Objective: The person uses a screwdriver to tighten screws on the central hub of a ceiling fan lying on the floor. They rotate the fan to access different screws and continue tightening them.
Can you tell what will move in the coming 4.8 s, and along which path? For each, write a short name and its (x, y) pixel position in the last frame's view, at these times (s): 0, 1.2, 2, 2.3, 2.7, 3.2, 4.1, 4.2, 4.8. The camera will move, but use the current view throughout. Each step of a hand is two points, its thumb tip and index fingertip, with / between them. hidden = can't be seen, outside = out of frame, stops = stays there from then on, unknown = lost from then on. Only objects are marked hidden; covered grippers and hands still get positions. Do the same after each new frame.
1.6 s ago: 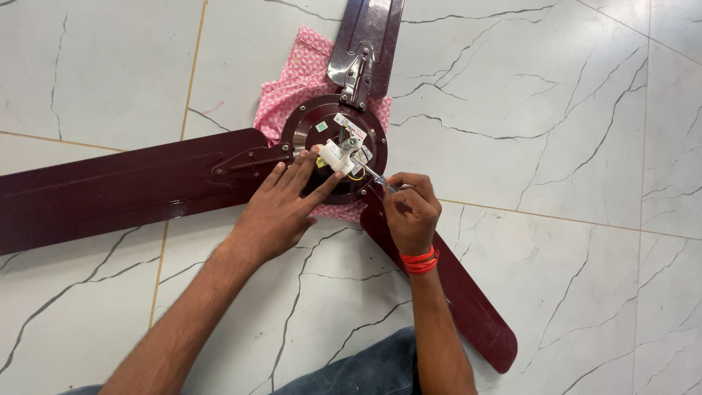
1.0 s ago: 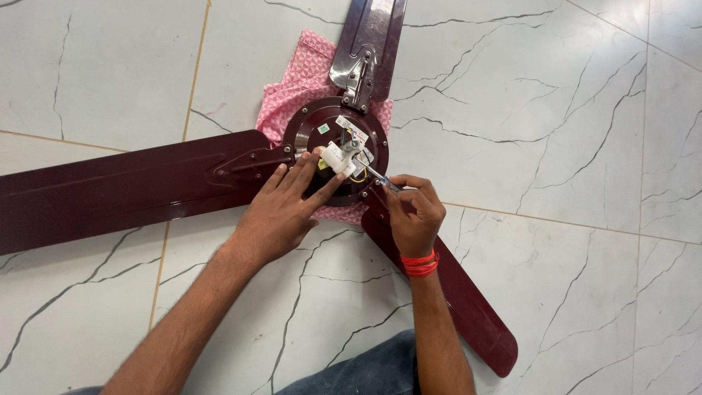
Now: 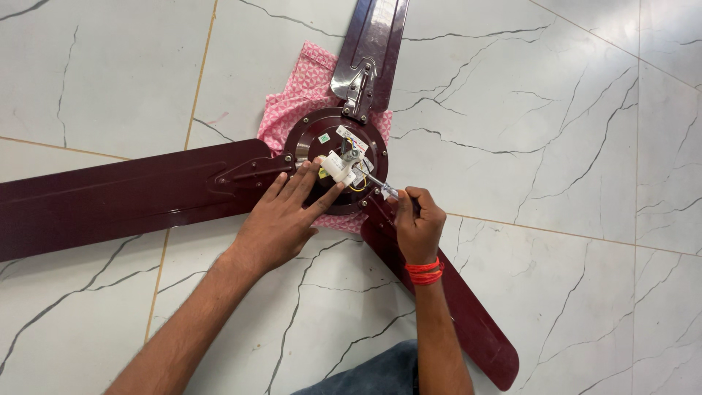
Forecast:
right hand: (401, 190)/(400, 193) (400, 199)/(400, 201) (391, 199)/(394, 198) (389, 200)/(394, 199) (389, 200)/(394, 200) (392, 199)/(396, 201) (387, 197)/(386, 197) (382, 199)/(385, 199) (385, 194)/(387, 192)

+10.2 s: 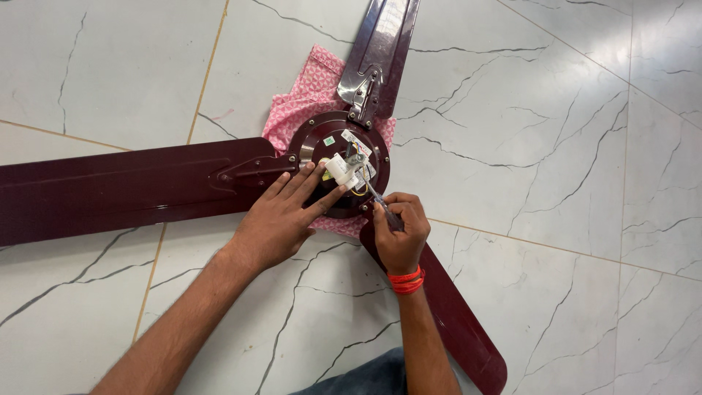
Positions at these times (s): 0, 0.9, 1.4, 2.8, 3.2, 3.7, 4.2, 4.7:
clear-handled screwdriver: (382, 202) (381, 200) (377, 201) (377, 200) (372, 194) (373, 196) (369, 193) (378, 200)
right hand: (378, 203)/(387, 213) (382, 201)/(385, 214) (368, 203)/(374, 206) (372, 201)/(375, 193) (376, 198)/(365, 208) (369, 201)/(376, 189) (366, 200)/(359, 200) (374, 203)/(380, 194)

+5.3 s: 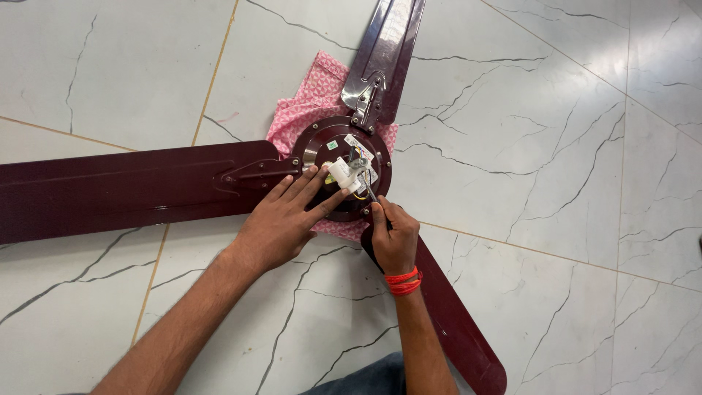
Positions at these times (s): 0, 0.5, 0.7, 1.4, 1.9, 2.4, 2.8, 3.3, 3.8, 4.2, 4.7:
left hand: (317, 232)/(351, 189) (316, 231)/(348, 189) (315, 232)/(348, 191) (316, 231)/(349, 190) (315, 230)/(347, 190) (311, 234)/(342, 184) stops
right hand: (375, 205)/(377, 196) (371, 205)/(374, 195) (372, 203)/(375, 194) (372, 205)/(377, 197) (379, 199)/(366, 213) (372, 207)/(378, 198) (366, 207)/(371, 198) (367, 208)/(359, 202) (366, 207)/(371, 198) (366, 207)/(357, 200) (369, 204)/(356, 209)

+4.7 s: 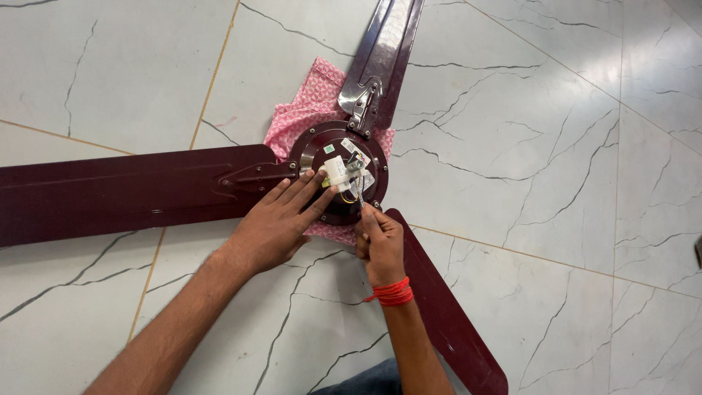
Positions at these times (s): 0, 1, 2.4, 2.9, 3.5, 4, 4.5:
clear-handled screwdriver: (361, 200) (384, 203) (430, 194) (418, 187) (418, 187) (427, 176) (416, 169)
left hand: (311, 239)/(333, 187) (309, 226)/(318, 171) (274, 221)/(288, 159) (275, 218)/(297, 160) (302, 229)/(317, 175) stops
right hand: (366, 208)/(354, 213) (380, 207)/(382, 199) (430, 197)/(447, 188) (419, 193)/(427, 185) (419, 192)/(427, 185) (427, 180)/(454, 165) (414, 171)/(435, 154)

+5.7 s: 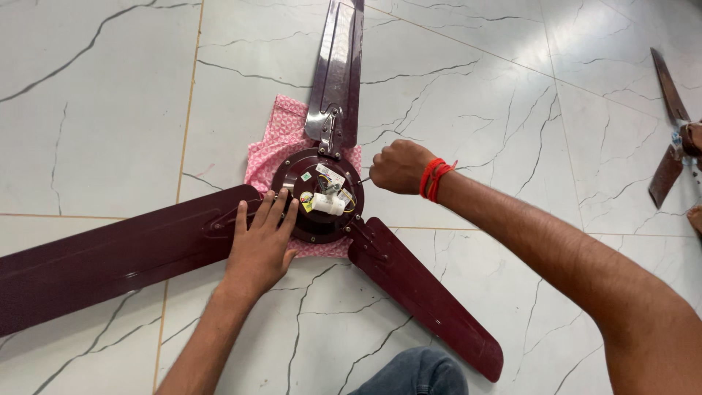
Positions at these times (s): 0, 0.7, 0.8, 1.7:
clear-handled screwdriver: (366, 179) (366, 180) (367, 180) (409, 209)
right hand: (386, 172)/(398, 173) (371, 178)/(388, 172) (372, 182)/(390, 177) (405, 211)/(406, 206)

